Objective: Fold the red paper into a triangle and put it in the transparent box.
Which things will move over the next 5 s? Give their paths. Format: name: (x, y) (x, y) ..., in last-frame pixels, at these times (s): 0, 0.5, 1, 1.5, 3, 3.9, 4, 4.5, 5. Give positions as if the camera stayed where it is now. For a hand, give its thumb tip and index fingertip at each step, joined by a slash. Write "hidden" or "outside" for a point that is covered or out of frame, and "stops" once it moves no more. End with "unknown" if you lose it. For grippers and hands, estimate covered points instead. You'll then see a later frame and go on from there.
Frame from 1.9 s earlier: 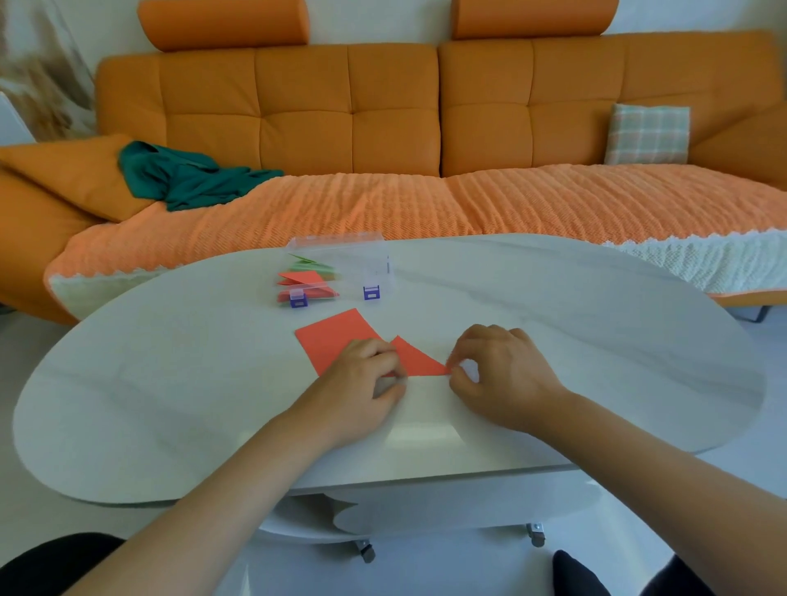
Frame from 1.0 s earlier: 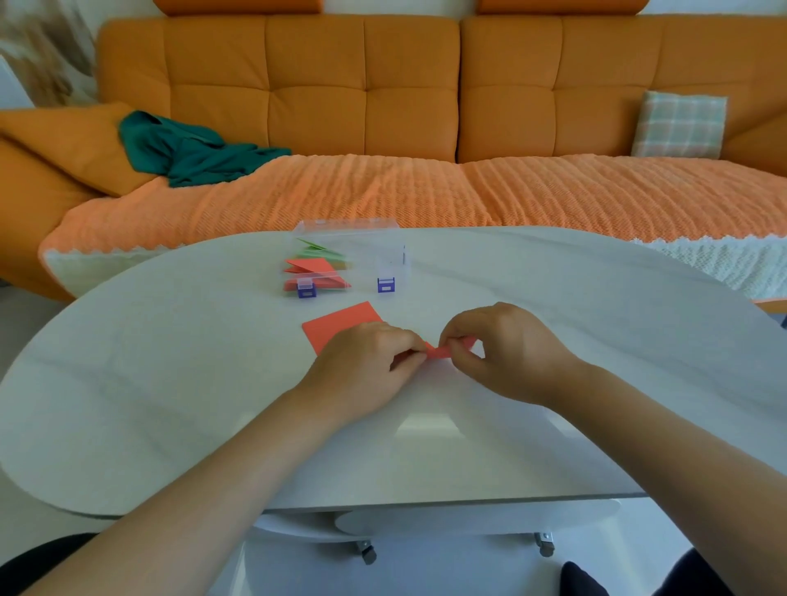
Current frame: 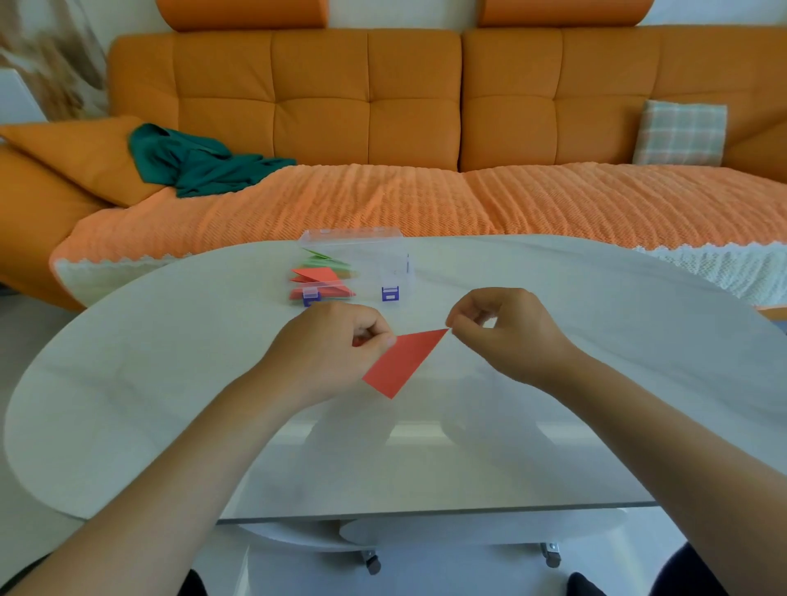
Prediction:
red paper folded into a triangle: (397, 358) (400, 368) (410, 346) (416, 381) (407, 329) (433, 350) (434, 354) (424, 387) (428, 392)
left hand: (387, 335)/(389, 348) (405, 342)/(403, 353) (337, 341)/(331, 356) (408, 357)/(414, 362) (405, 323)/(422, 331) (401, 342)/(409, 331) (404, 342)/(409, 336) (404, 370)/(411, 370) (395, 385)/(430, 392)
right hand: (456, 319)/(449, 325) (419, 342)/(415, 347) (442, 319)/(438, 327) (429, 340)/(418, 315) (420, 320)/(423, 312) (436, 333)/(437, 345) (434, 335)/(438, 348) (425, 368)/(435, 371) (423, 374)/(432, 367)

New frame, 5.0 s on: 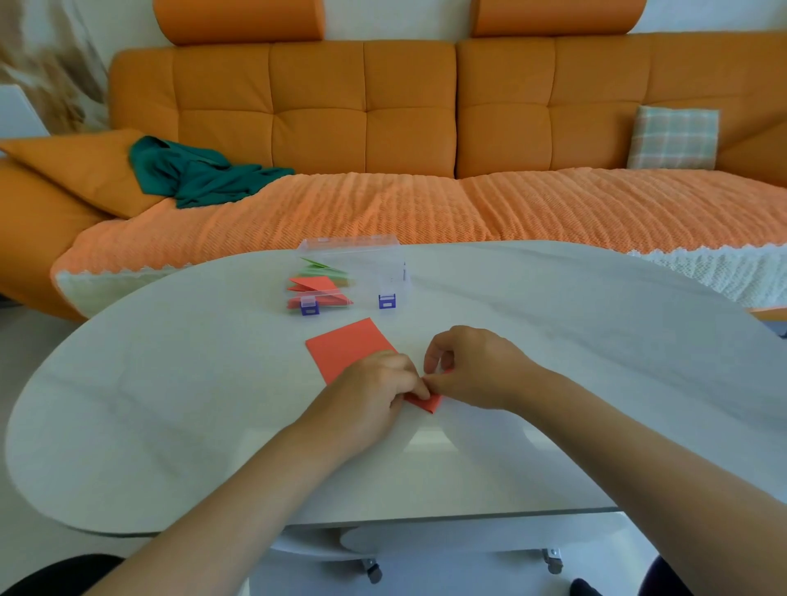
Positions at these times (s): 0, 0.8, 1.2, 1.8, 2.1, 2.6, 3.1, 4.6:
red paper folded into a triangle: (425, 398) (435, 387) (438, 387) (435, 389) (432, 392) (428, 391) (411, 376) (397, 376)
left hand: (393, 392)/(427, 398) (430, 416)/(445, 394) (433, 418)/(442, 392) (438, 430)/(446, 401) (432, 443)/(442, 415) (437, 396)/(430, 392) (400, 355)/(413, 375) (388, 347)/(394, 360)
right hand: (420, 380)/(429, 373) (436, 385)/(439, 372) (465, 362)/(447, 366) (438, 379)/(447, 366) (440, 379)/(445, 367) (437, 380)/(442, 371) (434, 362)/(429, 367) (418, 353)/(418, 361)

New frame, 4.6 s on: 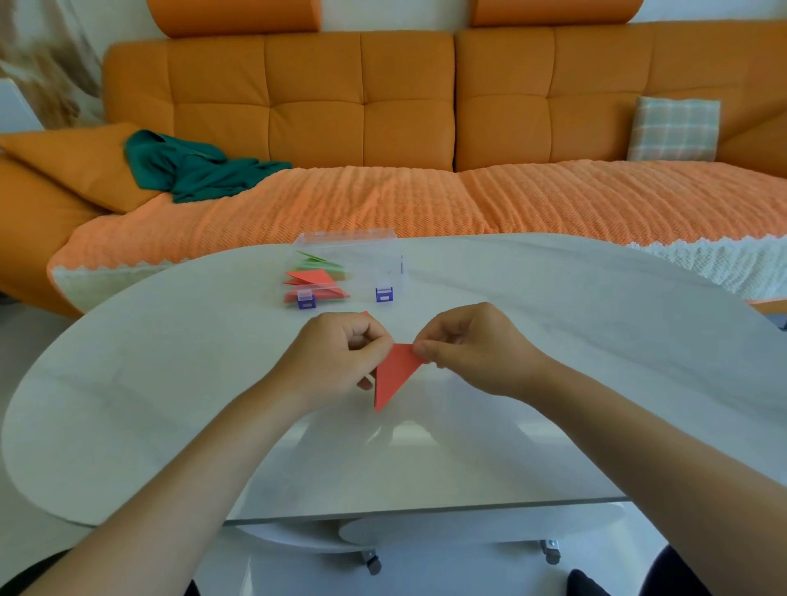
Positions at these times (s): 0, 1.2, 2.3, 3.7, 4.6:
red paper folded into a triangle: (393, 369) (413, 364) (380, 262) (312, 284) (309, 279)
red paper sheet: (352, 346) (352, 346) (352, 346) (352, 346) (296, 333)
left hand: (385, 339)/(390, 353) (395, 347)/(399, 360) (299, 278)/(304, 283) (292, 280)/(299, 268) (343, 346)/(340, 332)
right hand: (414, 346)/(414, 354) (414, 332)/(412, 344) (391, 258)/(386, 266) (329, 292)/(320, 291) (361, 362)/(347, 318)

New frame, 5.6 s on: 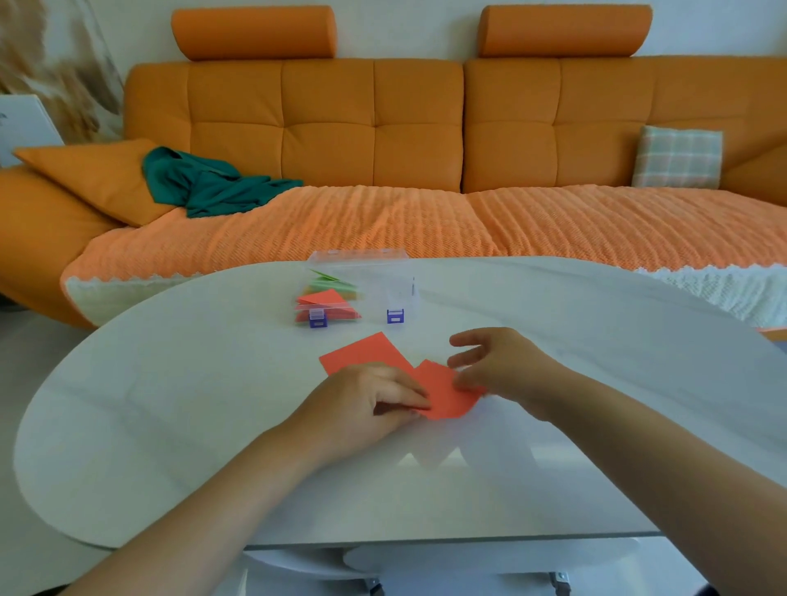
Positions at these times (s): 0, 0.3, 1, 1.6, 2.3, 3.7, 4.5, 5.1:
red paper sheet: (443, 391) (448, 379) (430, 360) (435, 373) (427, 369) (442, 402) (453, 406) (444, 403)
left hand: (415, 409)/(432, 400) (417, 400)/(436, 394) (420, 359)/(419, 327) (420, 369)/(425, 347) (417, 356)/(425, 335) (437, 402)/(448, 399) (436, 437)/(431, 444) (444, 462)/(448, 432)
right hand: (460, 383)/(450, 347) (460, 372)/(431, 359) (443, 362)/(435, 357) (444, 369)/(438, 367) (441, 353)/(421, 352) (439, 374)/(450, 391) (450, 381)/(443, 388) (446, 391)/(434, 393)

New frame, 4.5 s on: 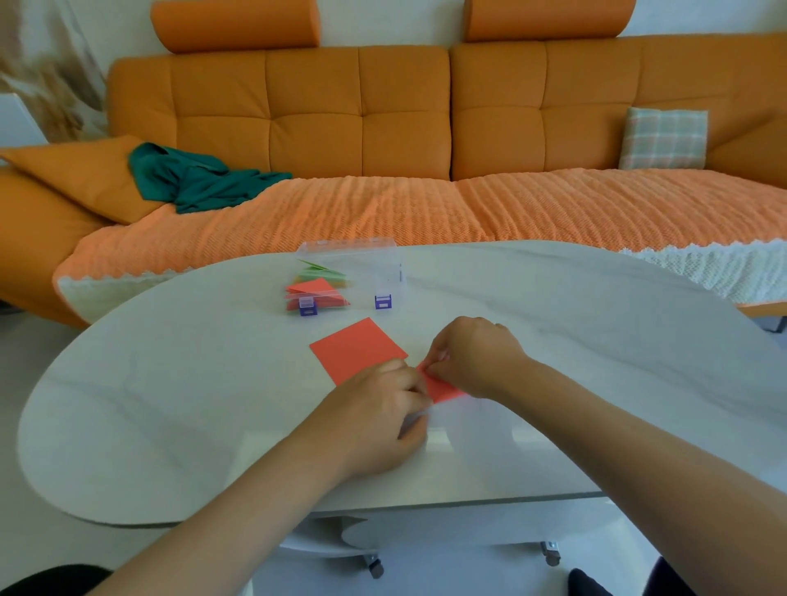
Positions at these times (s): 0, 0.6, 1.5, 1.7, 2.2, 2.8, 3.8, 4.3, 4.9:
red paper sheet: (439, 385) (432, 385) (420, 391) (417, 393) (405, 386) (415, 389) (421, 373) (401, 381) (377, 375)
left hand: (420, 412)/(417, 420) (428, 434)/(433, 407) (376, 417)/(386, 411) (361, 416)/(372, 416) (410, 423)/(412, 405) (413, 424)/(422, 398) (407, 365)/(416, 364) (397, 349)/(398, 361) (372, 349)/(375, 358)
right hand: (435, 360)/(429, 367) (431, 370)/(420, 372) (457, 407)/(443, 413) (454, 406)/(439, 410) (435, 410)/(415, 409) (477, 395)/(465, 395) (428, 363)/(423, 369) (414, 351)/(414, 359) (398, 351)/(395, 358)

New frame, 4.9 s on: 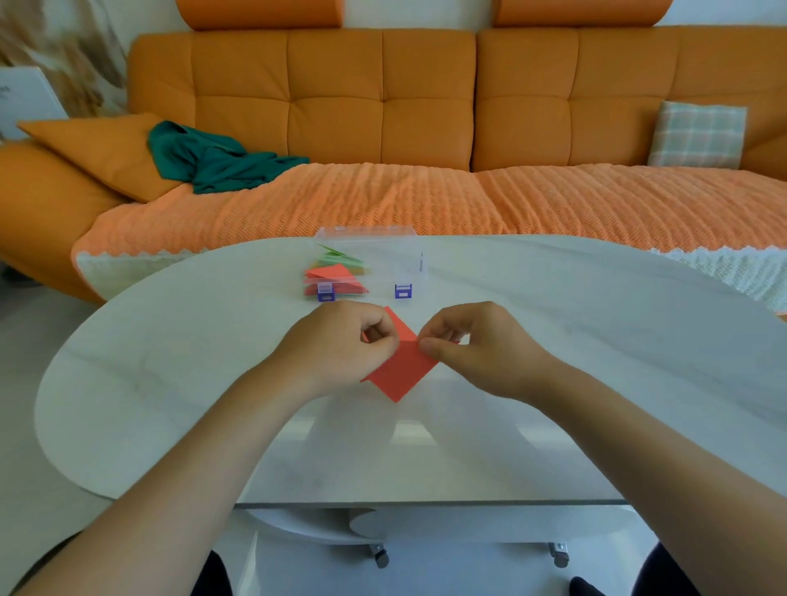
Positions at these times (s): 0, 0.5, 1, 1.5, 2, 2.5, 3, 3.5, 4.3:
red paper sheet: (400, 366) (421, 356) (417, 388) (400, 327) (411, 320) (415, 328) (426, 335) (438, 350) (435, 389)
left hand: (396, 339)/(398, 348) (379, 345)/(380, 357) (406, 344)/(415, 345) (386, 320)/(395, 323) (418, 334)/(421, 321) (411, 321)/(411, 314) (413, 324)/(417, 307) (411, 345)/(420, 332) (419, 371)/(431, 370)
right hand: (422, 343)/(419, 349) (448, 329)/(443, 341) (434, 353)/(426, 351) (467, 341)/(423, 319) (428, 323)/(430, 331) (436, 330)/(433, 315) (441, 322)/(437, 334) (445, 336)/(443, 347) (435, 370)/(443, 369)

